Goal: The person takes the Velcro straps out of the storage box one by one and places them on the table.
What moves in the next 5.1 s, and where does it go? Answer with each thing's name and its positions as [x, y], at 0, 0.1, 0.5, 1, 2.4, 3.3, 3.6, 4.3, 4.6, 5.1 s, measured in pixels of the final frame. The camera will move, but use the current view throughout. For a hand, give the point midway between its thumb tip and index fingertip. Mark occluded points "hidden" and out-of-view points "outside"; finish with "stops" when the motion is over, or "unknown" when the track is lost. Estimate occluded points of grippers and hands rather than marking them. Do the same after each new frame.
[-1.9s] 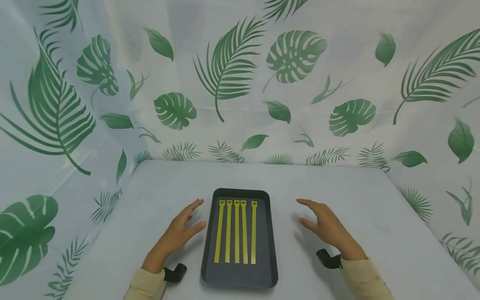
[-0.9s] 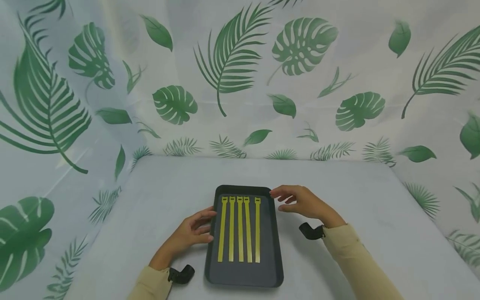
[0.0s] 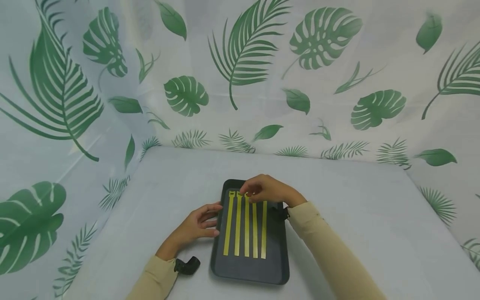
yellow Velcro strap: [229, 223] [229, 223] [229, 223] [229, 223] [234, 219] [238, 192] [252, 191] [294, 196] [306, 201] [311, 213]
right hand: [253, 197] [249, 200] [240, 204] [237, 210] [240, 206] [249, 195] [261, 195] [294, 193] [304, 197] [306, 209]

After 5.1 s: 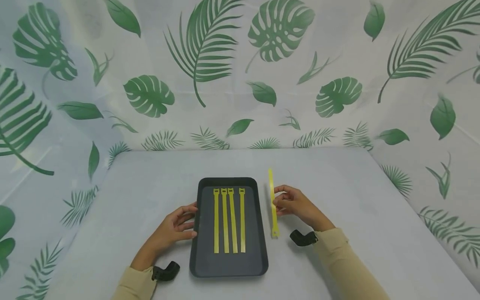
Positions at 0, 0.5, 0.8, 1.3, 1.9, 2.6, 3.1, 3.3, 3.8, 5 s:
yellow Velcro strap: [273, 203] [274, 211] [274, 212] [240, 202] stops
right hand: [280, 199] [280, 209] [282, 211] [282, 206] [271, 198] [252, 194] [237, 196] [232, 198] [223, 205] [220, 206]

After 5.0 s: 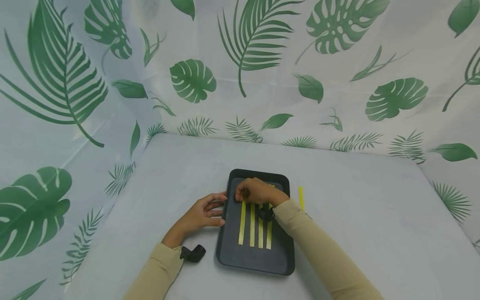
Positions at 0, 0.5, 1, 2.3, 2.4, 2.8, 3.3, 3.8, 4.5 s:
yellow Velcro strap: [243, 214] [240, 211] [240, 192] [275, 178] [278, 179] [293, 187] [308, 193] [319, 200] [319, 214]
right hand: [250, 200] [251, 197] [251, 190] [284, 189] [287, 189] [300, 192] [315, 195] [325, 198] [326, 213]

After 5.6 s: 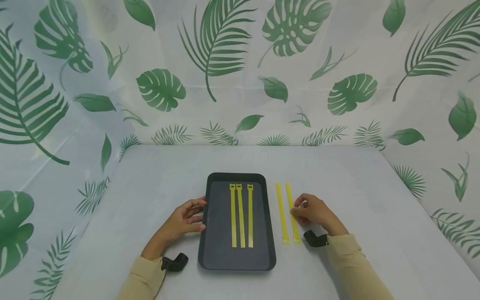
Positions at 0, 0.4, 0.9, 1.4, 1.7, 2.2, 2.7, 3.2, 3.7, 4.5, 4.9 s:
yellow Velcro strap: [293, 212] [276, 191] stops
right hand: [302, 209] [295, 199] [283, 193] [270, 190] [263, 189] [251, 192] [243, 196] [239, 198] [236, 201] stops

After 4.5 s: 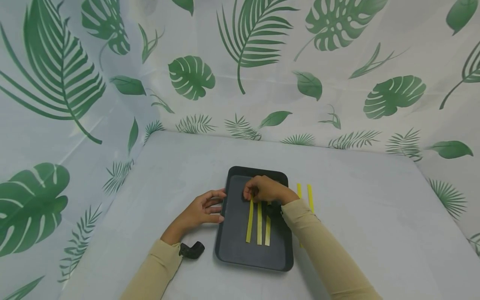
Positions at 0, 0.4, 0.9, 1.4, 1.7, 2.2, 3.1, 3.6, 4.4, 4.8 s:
yellow Velcro strap: [251, 212] [252, 212] [250, 205] [247, 192] [248, 192] [252, 191] [266, 195] [275, 198] [292, 200] [303, 203]
right hand: [259, 200] [259, 200] [259, 196] [256, 192] [256, 192] [259, 191] [272, 189] [281, 190] [298, 193] [309, 197]

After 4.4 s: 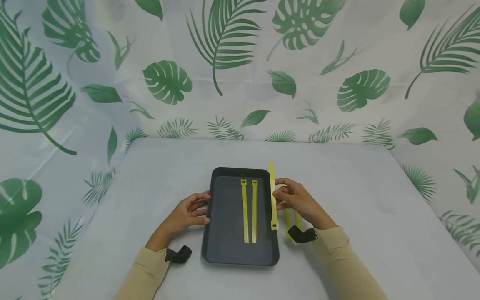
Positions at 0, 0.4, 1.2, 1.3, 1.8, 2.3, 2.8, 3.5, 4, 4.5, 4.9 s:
yellow Velcro strap: [273, 196] [283, 198] [301, 201] [304, 203] [308, 209] [309, 210] [308, 215] stops
right hand: [280, 189] [290, 192] [306, 195] [308, 196] [313, 202] [315, 207] [315, 204] [297, 197] [286, 193] [274, 190] [266, 189]

